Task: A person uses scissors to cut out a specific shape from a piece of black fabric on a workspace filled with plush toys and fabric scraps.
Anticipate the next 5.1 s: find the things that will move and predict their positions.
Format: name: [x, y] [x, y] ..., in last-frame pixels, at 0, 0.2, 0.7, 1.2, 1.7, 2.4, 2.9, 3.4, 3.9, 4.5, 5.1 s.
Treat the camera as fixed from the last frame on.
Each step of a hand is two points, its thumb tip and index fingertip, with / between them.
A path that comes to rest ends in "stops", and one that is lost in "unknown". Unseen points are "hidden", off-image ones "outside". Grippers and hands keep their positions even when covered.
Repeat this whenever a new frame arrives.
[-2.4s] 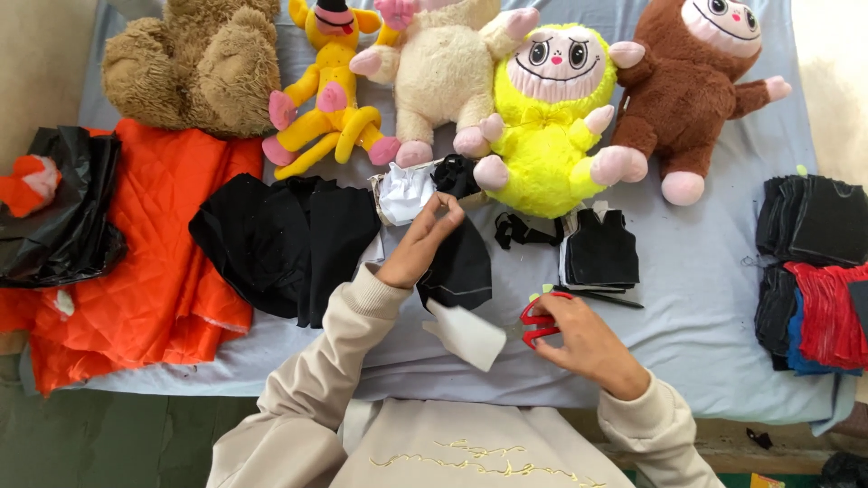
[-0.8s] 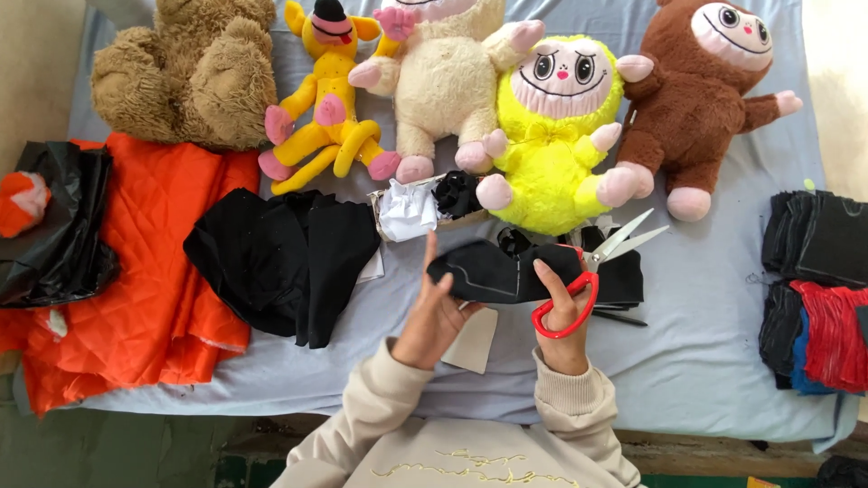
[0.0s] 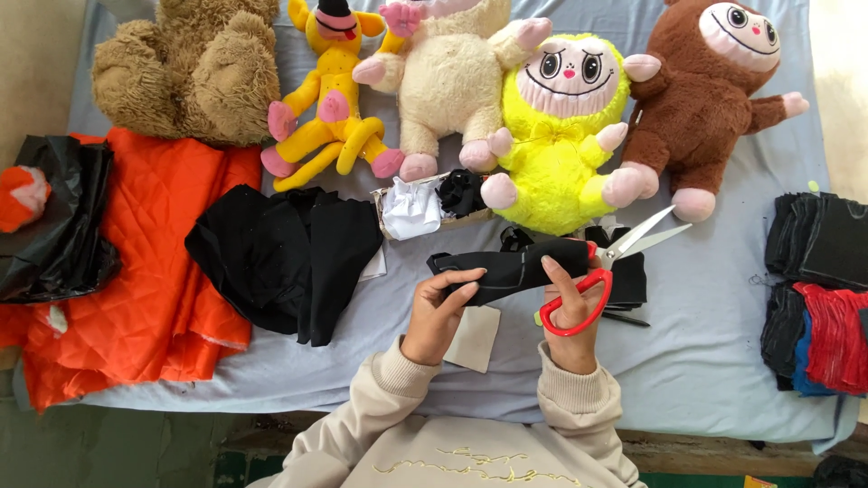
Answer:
red-handled scissors: [599, 266] [597, 263] [597, 259] [593, 274] [536, 320] [537, 315] [539, 307] stops
black fabric piece with chalk outline: [509, 268] [509, 272] [505, 266] [496, 225] [503, 214] [500, 218] stops
left hand: [475, 287]/[479, 269] [483, 294]/[491, 266] [503, 276]/[500, 256] [509, 249]/[504, 219] [530, 258]/[520, 214] [514, 252]/[503, 205] [523, 257]/[507, 205] [534, 264]/[512, 208] [532, 263]/[508, 207] stops
right hand: [542, 269]/[579, 248] [540, 270]/[571, 249] [541, 256]/[565, 238] [577, 264]/[560, 261] [539, 346]/[501, 328] [531, 341]/[513, 339] [529, 328]/[518, 331] [528, 324]/[514, 328] stops

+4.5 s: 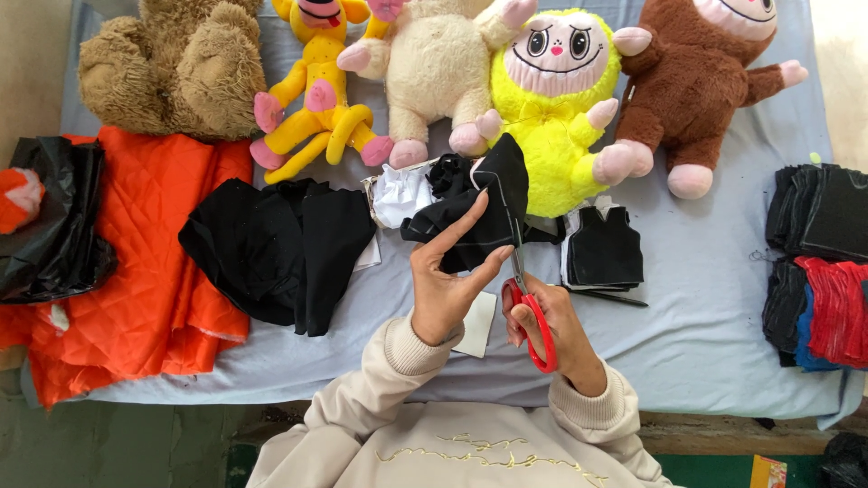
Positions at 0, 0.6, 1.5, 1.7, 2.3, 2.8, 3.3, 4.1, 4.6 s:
black fabric piece with chalk outline: [479, 209] [480, 207] [480, 210] [479, 210] [479, 211] [481, 223] stops
left hand: [511, 248]/[482, 191] [512, 248]/[479, 192] [510, 247]/[482, 190] [510, 248]/[481, 191] [510, 248]/[481, 191] [514, 260]/[492, 199] [515, 266]/[495, 204] [516, 266]/[490, 204] [514, 263]/[487, 202]

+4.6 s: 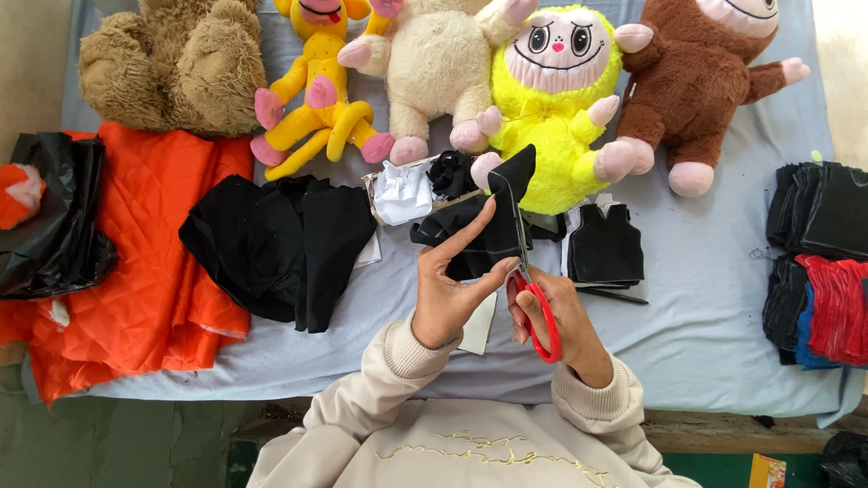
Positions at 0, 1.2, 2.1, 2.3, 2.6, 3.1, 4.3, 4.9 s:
left hand: [517, 258]/[490, 197] [518, 259]/[490, 197] [530, 281]/[506, 215] [532, 283]/[508, 218] [528, 284]/[499, 218] [527, 284]/[498, 218] [520, 278]/[486, 215] [517, 278]/[480, 211]

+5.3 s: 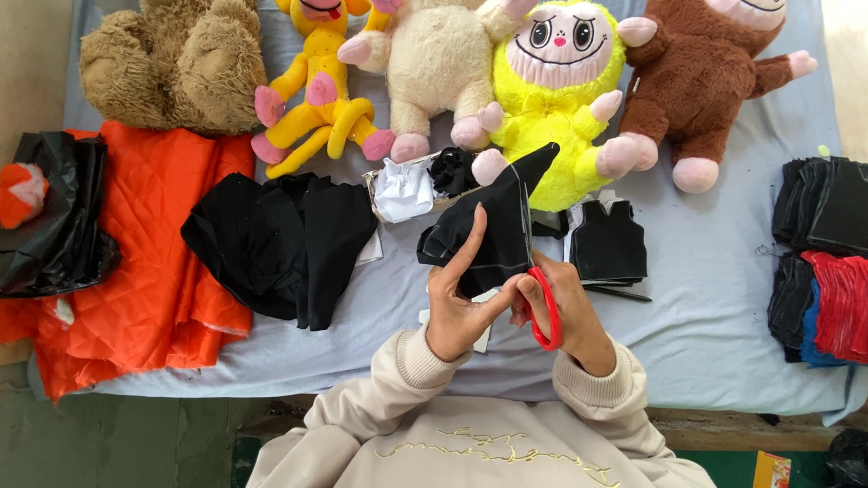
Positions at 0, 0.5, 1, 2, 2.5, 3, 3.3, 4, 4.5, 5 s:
red-handled scissors: [534, 274] [535, 272] [534, 272] [537, 269] [542, 260] [543, 257] [544, 257] [545, 266] [547, 271] [536, 273]
black fabric piece with chalk outline: [490, 225] [490, 225] [489, 225] [489, 228] [493, 228] [494, 228] [496, 229] [494, 237] [499, 238] [493, 246]
left hand: [518, 275]/[479, 207] [517, 274]/[479, 206] [516, 277]/[479, 212] [519, 281]/[487, 215] [522, 285]/[493, 218] [524, 284]/[494, 213] [520, 290]/[458, 209] [471, 254]/[473, 224] [484, 260]/[478, 212] [481, 253]/[472, 241]
right hand: [517, 282]/[510, 294] [519, 279]/[512, 296] [517, 278]/[511, 294] [523, 279]/[510, 290] [530, 266]/[521, 273] [532, 263]/[521, 270] [533, 272]/[522, 283] [532, 282]/[519, 299] [533, 283]/[522, 301] [522, 289]/[519, 306]

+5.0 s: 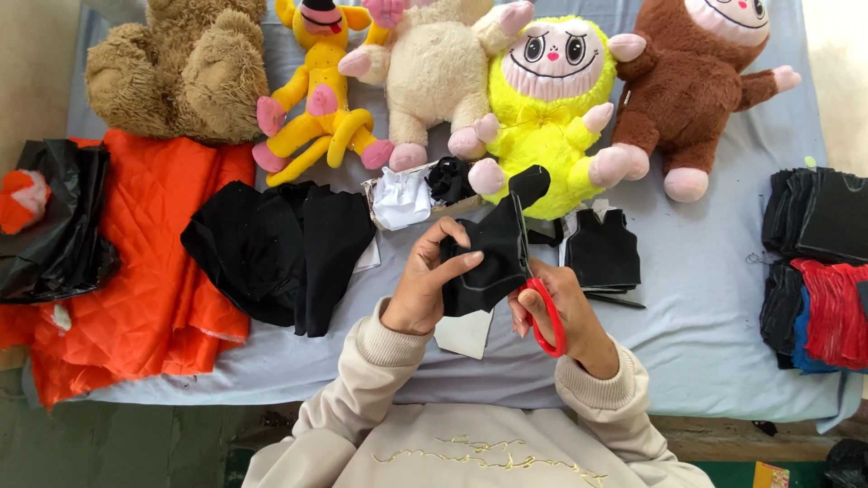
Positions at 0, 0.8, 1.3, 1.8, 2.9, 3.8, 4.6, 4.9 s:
black fabric piece with chalk outline: [488, 251] [478, 237] [472, 228] [469, 231] [469, 229] [468, 230] [472, 235] [475, 237]
left hand: [476, 257]/[468, 246] [478, 234]/[488, 212] [472, 237]/[490, 237] [497, 250]/[479, 200] [490, 256]/[481, 206] [488, 260]/[478, 210] [494, 262]/[493, 200] [492, 270]/[491, 210]

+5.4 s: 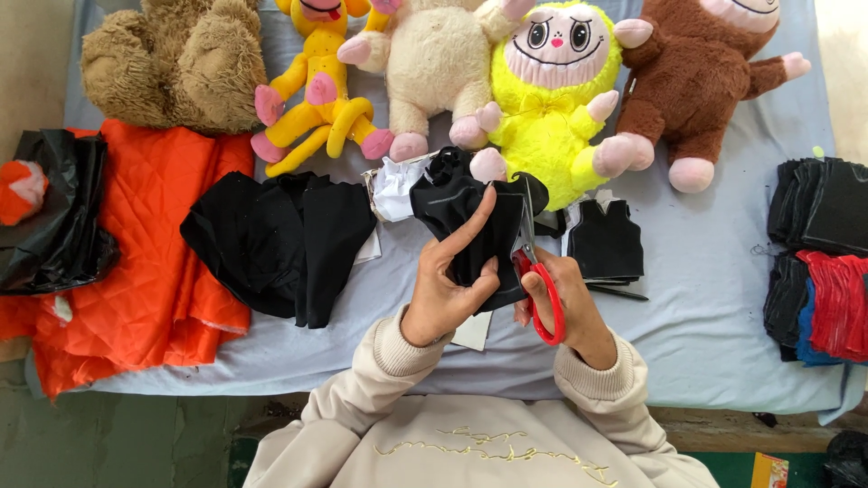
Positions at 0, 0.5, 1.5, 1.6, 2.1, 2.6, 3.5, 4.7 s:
black fabric piece with chalk outline: [476, 228] [475, 215] [503, 212] [502, 211] [509, 212] [494, 209] [466, 196] [474, 196]
left hand: [494, 262]/[491, 195] [441, 215]/[449, 175] [449, 232]/[478, 225] [460, 229]/[481, 223] [492, 247]/[448, 207] [489, 218]/[493, 180] [504, 216]/[495, 174] [511, 233]/[491, 166]
right hand: [526, 273]/[516, 291] [534, 267]/[518, 288] [535, 261]/[518, 286] [531, 264]/[514, 291] [526, 262]/[515, 285] [516, 280]/[509, 296] [534, 296]/[508, 300] [535, 296]/[513, 295]

